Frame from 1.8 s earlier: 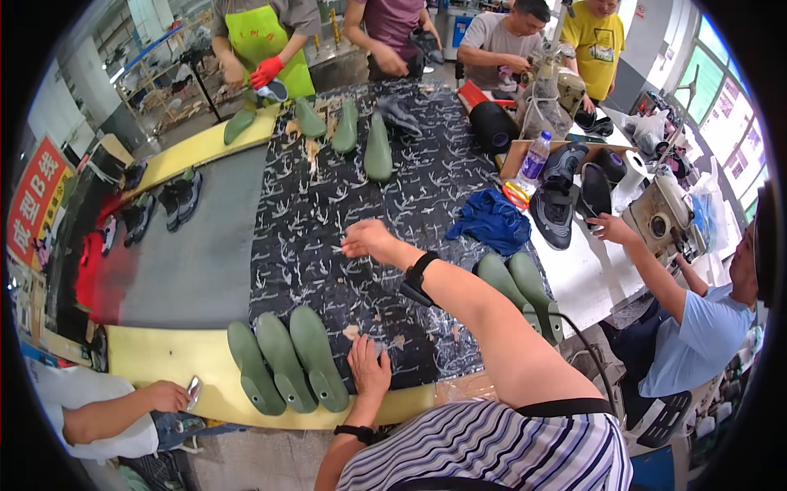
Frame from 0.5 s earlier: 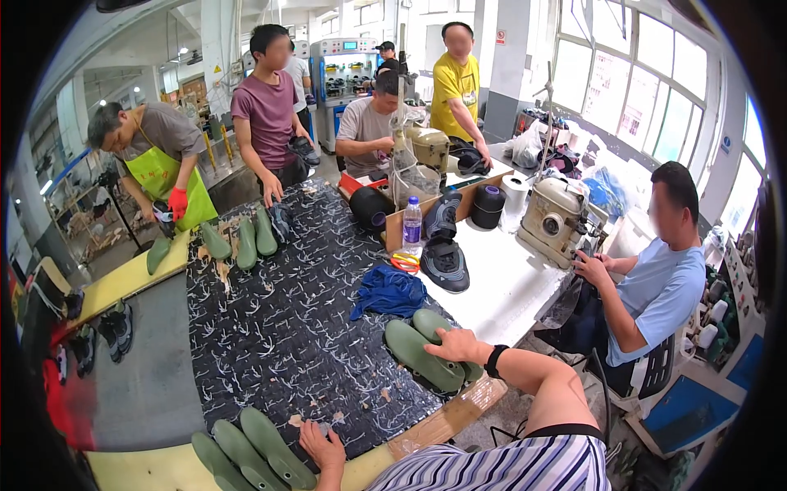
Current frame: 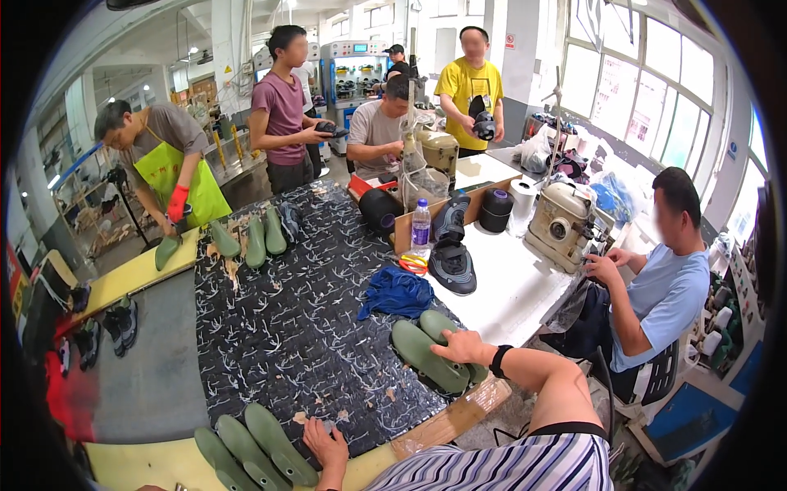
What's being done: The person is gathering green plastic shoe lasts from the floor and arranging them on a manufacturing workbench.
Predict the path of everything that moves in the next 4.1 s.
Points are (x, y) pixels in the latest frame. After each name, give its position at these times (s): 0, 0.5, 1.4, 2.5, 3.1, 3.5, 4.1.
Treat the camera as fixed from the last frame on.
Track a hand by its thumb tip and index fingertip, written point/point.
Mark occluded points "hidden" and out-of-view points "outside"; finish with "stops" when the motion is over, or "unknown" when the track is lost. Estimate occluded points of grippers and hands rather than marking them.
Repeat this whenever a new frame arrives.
green plastic shoe last: (428, 356) (427, 356) (403, 378) (324, 394) (305, 416) (311, 414) (321, 403)
green plastic shoe last: (448, 336) (448, 336) (431, 366) (394, 399) (384, 439) (378, 429) (252, 292)
left hand: (334, 430)/(320, 423) (335, 433)/(320, 424) (336, 435)/(322, 427) (336, 427)/(310, 409) (320, 444)/(293, 429) (323, 445)/(295, 433) outside
right hand: (434, 348)/(450, 335) (434, 350)/(449, 336) (402, 372)/(425, 352) (392, 362)/(386, 358) (428, 404)/(426, 414) (427, 396)/(420, 397) (285, 316)/(287, 319)

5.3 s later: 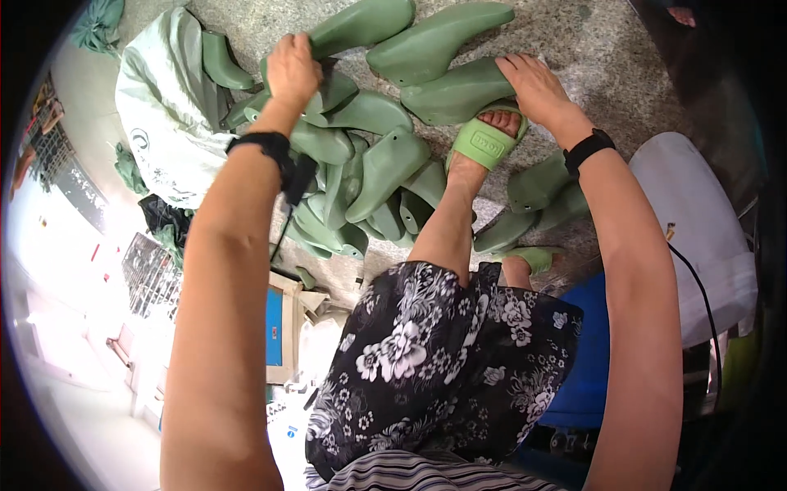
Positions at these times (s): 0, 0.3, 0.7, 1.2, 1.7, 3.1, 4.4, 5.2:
green plastic shoe last: (457, 95) (452, 112) (467, 115) (457, 111) (550, 206) outside (574, 488) (590, 479)
green plastic shoe last: (387, 172) (387, 172) (389, 170) (404, 154) (379, 341) outside outside outside
left hand: (316, 62)/(309, 36) (308, 86)/(302, 60) (376, 173)/(373, 139) (400, 183)/(379, 133) (372, 375)/(338, 308) outside outside outside
right hand: (529, 86)/(502, 60) (520, 113)/(505, 86) (518, 144)/(517, 120) (506, 151)/(510, 120) (554, 331)/(559, 306) outside outside/(551, 487) outside/(569, 490)

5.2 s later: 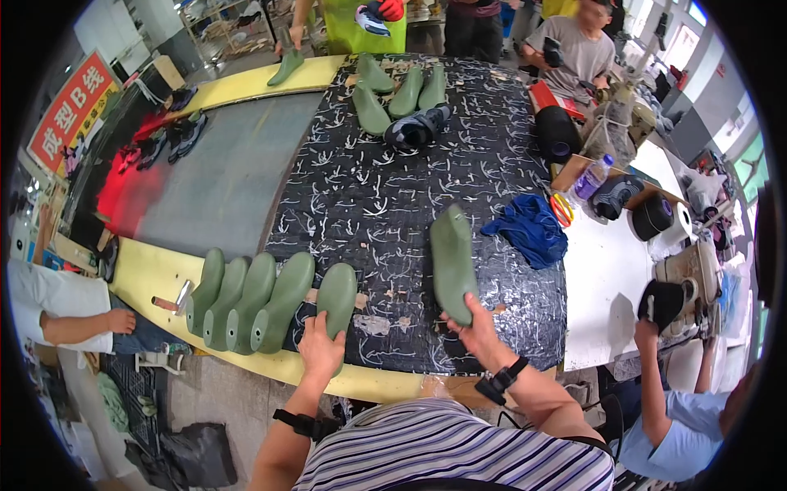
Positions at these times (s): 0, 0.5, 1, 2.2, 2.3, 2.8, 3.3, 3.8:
green plastic shoe last: (453, 264) (470, 98) stops
left hand: (341, 334)/(324, 313) (343, 331)/(325, 311) (341, 333)/(324, 315) (341, 330)/(324, 313) (341, 331)/(323, 314) (332, 347)/(310, 334) (312, 430)/(302, 421) (363, 476)/(360, 474)
right hand: (468, 293)/(454, 294) (421, 221)/(418, 216) (419, 342)/(414, 315) (420, 337)/(413, 313) (420, 337)/(412, 313) (423, 334)/(415, 309) (429, 329)/(420, 307) (428, 328)/(417, 306)

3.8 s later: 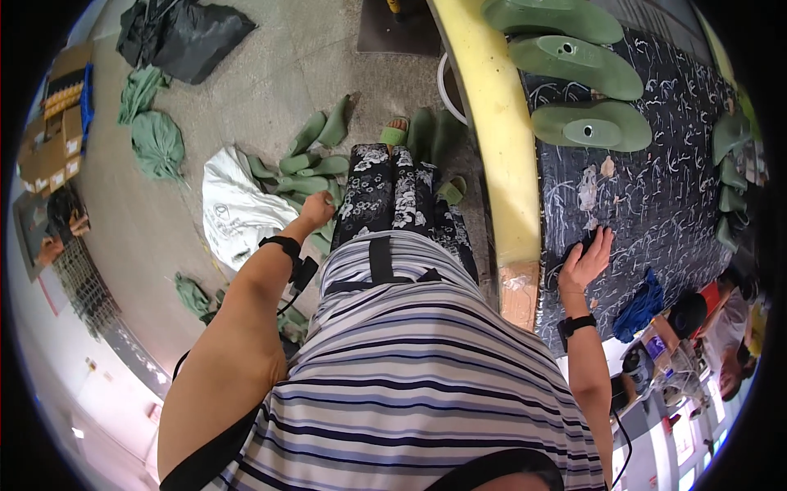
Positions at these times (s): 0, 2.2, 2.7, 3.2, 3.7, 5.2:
green plastic shoe last: (444, 137) (464, 147) (362, 133) (378, 127) (588, 173) (609, 168)
green plastic shoe last: (422, 133) (431, 142) (403, 192) (447, 207) (591, 282) (616, 240)
left hand: (332, 209)/(330, 202) (428, 146)/(424, 137) (348, 137)/(346, 127) (273, 86)/(314, 61) (589, 202)/(597, 153) (588, 192)/(626, 186)
right hand: (583, 243)/(603, 227) (399, 161)/(402, 158) (408, 199)/(415, 196) (457, 253)/(468, 244) (572, 303)/(570, 305) (631, 308)/(645, 322)

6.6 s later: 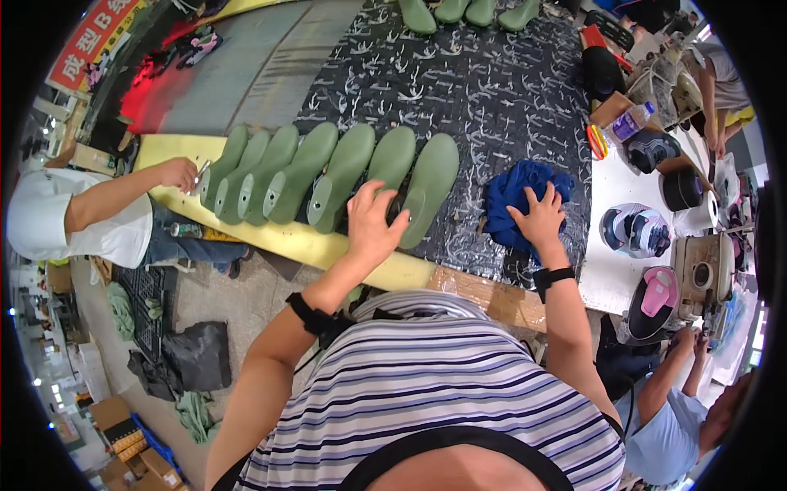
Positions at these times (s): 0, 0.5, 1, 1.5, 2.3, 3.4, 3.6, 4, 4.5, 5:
green plastic shoe last: (428, 190) (424, 192) (433, 212) (485, 143) (417, 9) stops
green plastic shoe last: hidden hidden hidden hidden hidden (322, 335) (322, 335) (328, 329) (330, 329) (341, 314)
left hand: (406, 216)/(396, 194) (402, 202)/(385, 181) (391, 197)/(386, 178) (386, 200)/(388, 179) (389, 198)/(376, 175) (344, 380)/(347, 382) (342, 375)/(351, 385) (342, 375)/(342, 386) (348, 394)/(347, 393) (349, 373)/(342, 367)
right hand: (521, 206)/(536, 188) (449, 153)/(463, 139) (471, 173)/(473, 184) (530, 162)/(527, 164) (417, 192)/(413, 194) (323, 324)/(329, 322) (323, 333)/(333, 323) (320, 334)/(330, 321) (322, 330)/(329, 322) (331, 309)/(341, 311)

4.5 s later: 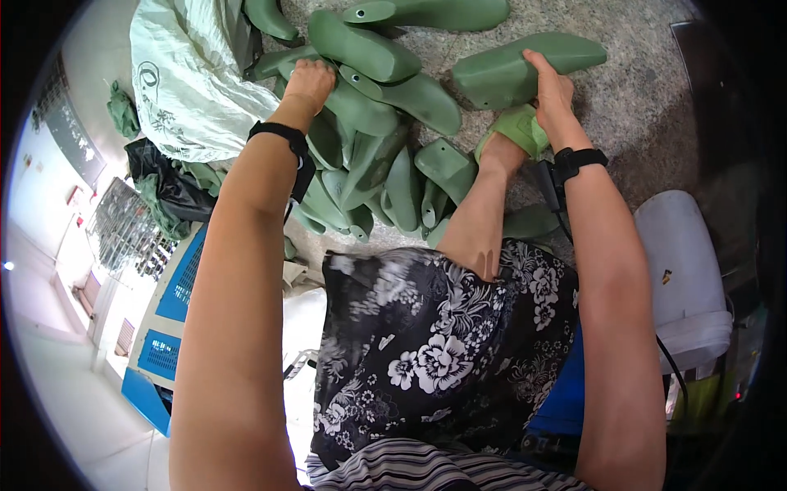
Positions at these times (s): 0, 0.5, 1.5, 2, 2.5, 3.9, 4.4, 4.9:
green plastic shoe last: (526, 70) (567, 157) outside outside outside stops
green plastic shoe last: (353, 103) (350, 82) (329, 436) outside outside stops
left hand: (322, 83)/(325, 75) (385, 78)/(401, 56) (303, 450)/(289, 416) outside outside outside stops
right hand: (531, 53)/(541, 58) (590, 138)/(568, 131) unknown

